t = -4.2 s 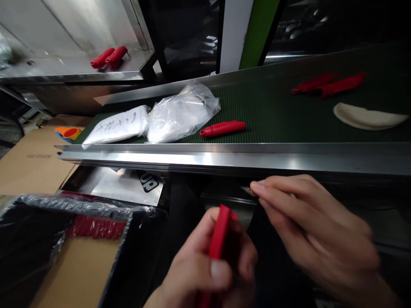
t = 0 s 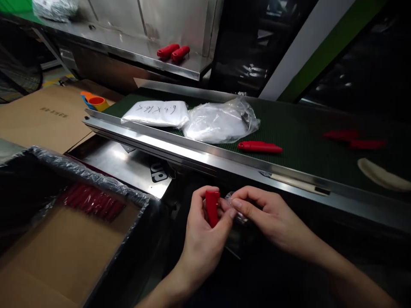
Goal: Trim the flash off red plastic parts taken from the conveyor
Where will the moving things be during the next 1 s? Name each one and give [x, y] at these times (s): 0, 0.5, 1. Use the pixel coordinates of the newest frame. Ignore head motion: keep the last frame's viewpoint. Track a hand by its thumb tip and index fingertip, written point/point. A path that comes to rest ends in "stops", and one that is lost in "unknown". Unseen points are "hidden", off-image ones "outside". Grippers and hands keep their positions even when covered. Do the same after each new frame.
red plastic part: [213, 208] [246, 230] [286, 234]
small clear plastic bag: [236, 210] [254, 229] [256, 234]
left hand: [235, 206]/[217, 192] [238, 236]/[239, 203] [245, 210]/[240, 215]
right hand: [233, 200]/[229, 209] [256, 231]/[251, 233] [318, 274]/[317, 270]

